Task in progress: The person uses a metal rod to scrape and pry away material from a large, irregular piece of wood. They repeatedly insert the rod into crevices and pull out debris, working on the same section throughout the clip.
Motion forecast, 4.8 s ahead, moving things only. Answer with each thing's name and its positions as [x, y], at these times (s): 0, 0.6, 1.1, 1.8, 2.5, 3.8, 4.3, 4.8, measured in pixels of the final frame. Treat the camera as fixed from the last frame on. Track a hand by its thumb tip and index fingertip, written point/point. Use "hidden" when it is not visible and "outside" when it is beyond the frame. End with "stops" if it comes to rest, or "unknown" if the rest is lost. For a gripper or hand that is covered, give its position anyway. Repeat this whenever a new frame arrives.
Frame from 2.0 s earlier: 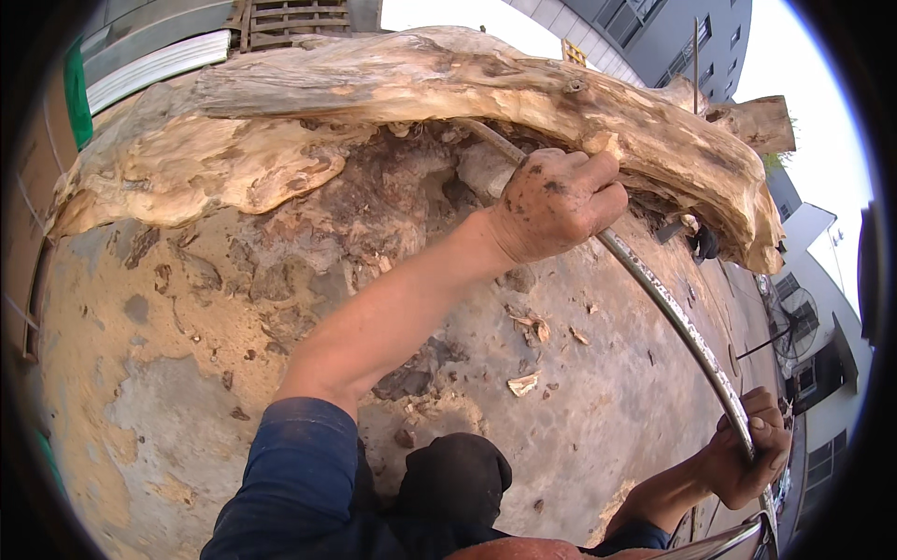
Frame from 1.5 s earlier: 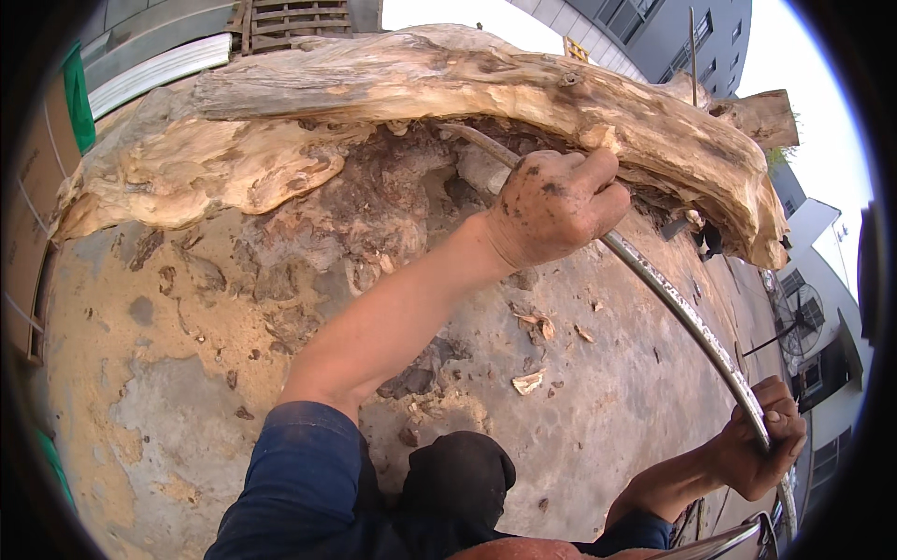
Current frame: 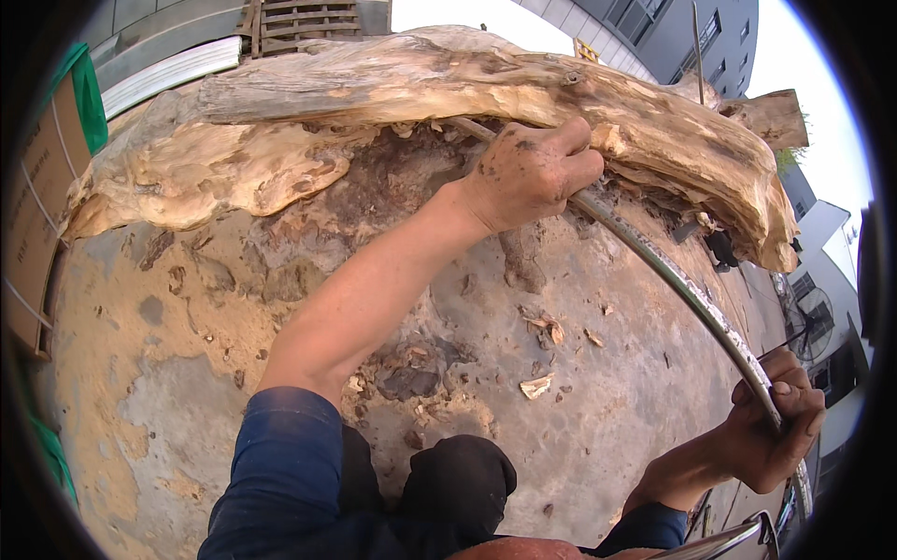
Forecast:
long metal pry rod: [645, 249] [653, 218] [642, 227] [640, 158] [645, 99] [607, 221] [616, 237] [624, 201]
left hand: [559, 173]/[582, 169] [575, 179]/[603, 162] [580, 182]/[593, 179] [573, 139]/[602, 134] [567, 112]/[580, 107] [580, 182]/[562, 184] [589, 196]/[574, 194] [583, 165]/[576, 167]

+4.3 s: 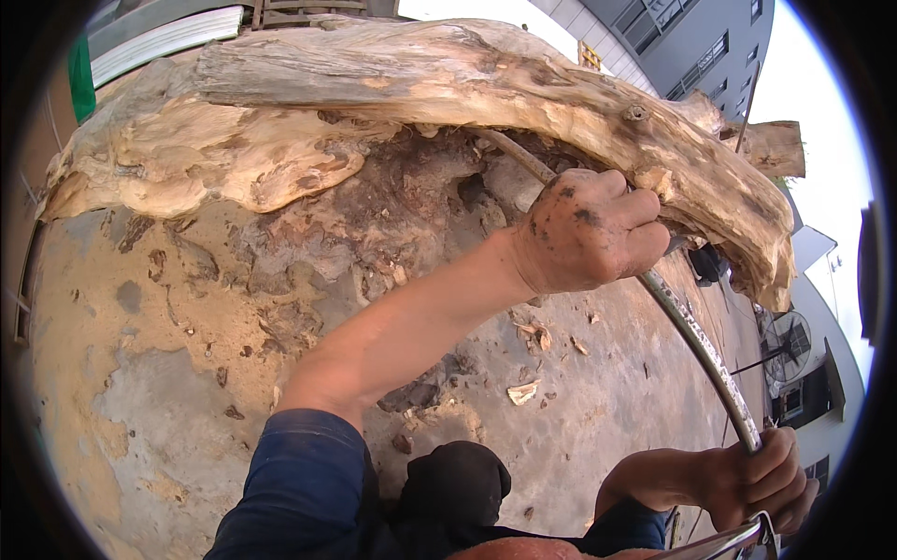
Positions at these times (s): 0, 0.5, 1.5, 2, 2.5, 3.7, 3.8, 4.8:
long metal pry rod: [656, 287] [673, 256] [682, 199] [698, 256] [725, 126] [683, 301] [669, 321] [651, 407]
left hand: [634, 240]/[623, 239] [631, 205]/[629, 210] [640, 169]/[651, 174] [616, 182]/[634, 185] [610, 158]/[655, 108] [552, 269]/[557, 262] [538, 292]/[543, 284] [481, 188]/[471, 155]
right hand: [798, 440]/[786, 445] [828, 435]/[807, 460] unknown

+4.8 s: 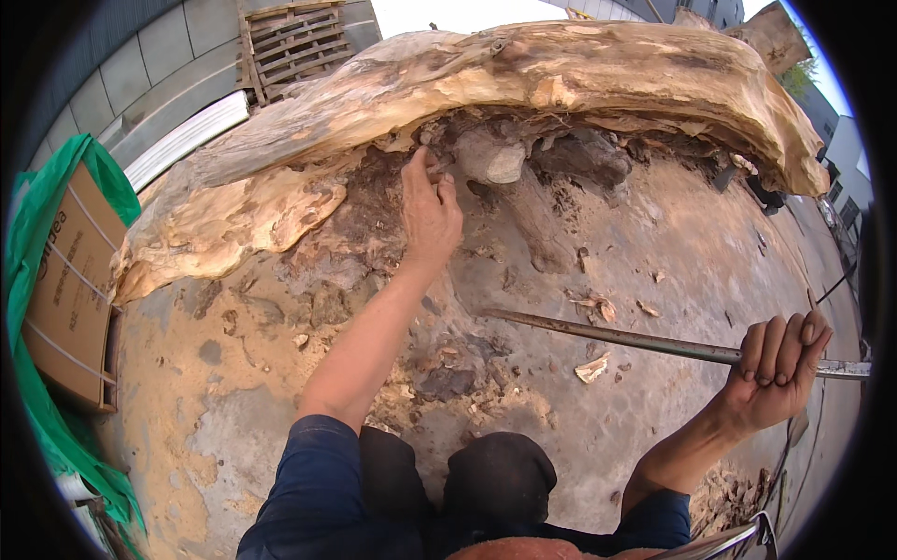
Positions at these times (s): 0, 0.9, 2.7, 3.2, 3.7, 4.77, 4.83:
long metal pry rod: [670, 346] [658, 337] [667, 154] [625, 185] [678, 195] [672, 113] [675, 97]
left hand: [446, 176]/[428, 152] [569, 320]/[591, 280] [694, 156]/[705, 100] [551, 217]/[537, 157] [645, 113]/[641, 92] [642, 101]/[634, 76] [639, 104]/[633, 72]
right hand: [827, 332]/[806, 341] [811, 365]/[793, 369] unknown

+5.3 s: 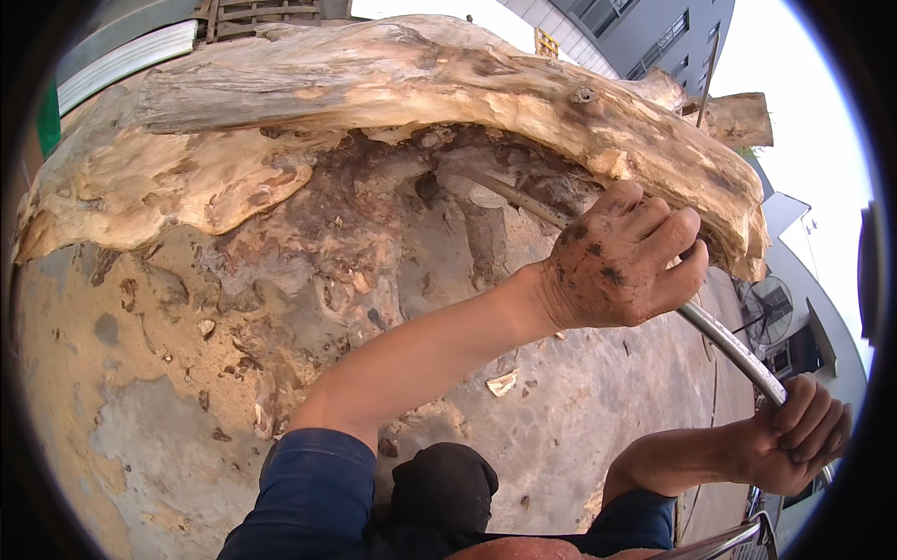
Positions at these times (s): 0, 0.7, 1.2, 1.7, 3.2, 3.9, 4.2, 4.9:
long metal pry rod: [680, 301] [697, 230] [655, 318] [615, 311] [537, 385] [525, 398] [474, 397] [430, 368]
left hand: [684, 273]/[696, 258] [693, 209]/[692, 203] [629, 278]/[635, 275] [551, 221]/[561, 226] [495, 336]/[503, 334] [490, 357]/[490, 355] [453, 375]/[457, 374] [441, 367]/[449, 365]

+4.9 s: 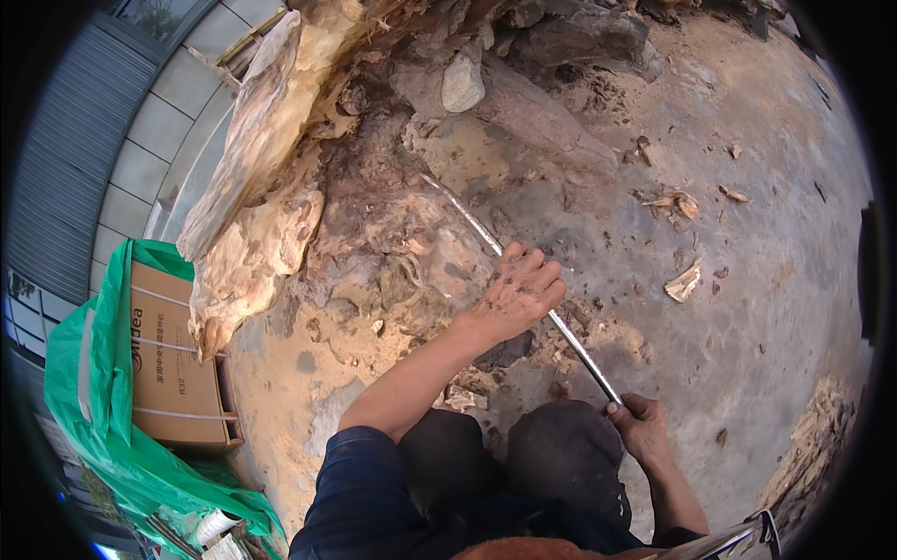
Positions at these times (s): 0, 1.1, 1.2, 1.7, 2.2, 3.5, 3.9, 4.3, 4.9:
long metal pry rod: [540, 301] [524, 261] [526, 264] [537, 255] [563, 239] [577, 224] [579, 211] [600, 201] [588, 168]
left hand: [545, 298]/[547, 294] [451, 182]/[448, 147] [436, 174]/[431, 139] [397, 65]/[401, 81] [438, 57]/[404, 44] [565, 155]/[598, 175] [558, 131]/[591, 162] [576, 113]/[608, 147] [577, 105]/[596, 132]
right hand: [609, 406]/[613, 415] [615, 398]/[621, 408] [618, 401]/[624, 411] [626, 397]/[631, 410] [635, 392]/[640, 406] [646, 392]/[642, 405] [650, 384]/[635, 401] [672, 368]/[661, 386] [670, 294]/[660, 307]

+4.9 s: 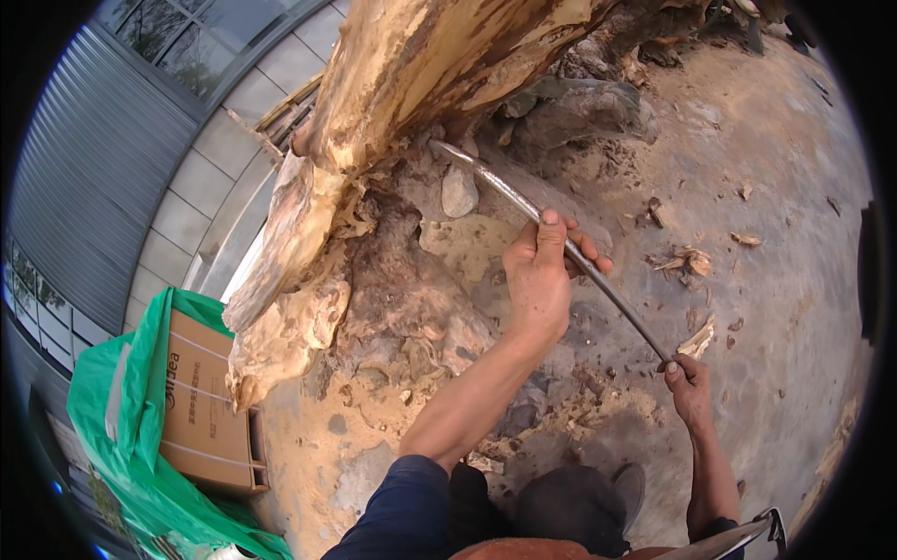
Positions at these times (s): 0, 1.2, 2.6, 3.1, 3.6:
long metal pry rod: [577, 256] [670, 260] [784, 296] [712, 13] outside
left hand: [551, 209]/[574, 228] [616, 273]/[616, 240] [704, 92]/[655, 9] outside [541, 292]/[390, 175]
right hand: [668, 363]/[662, 374] [775, 313]/[792, 305] unknown

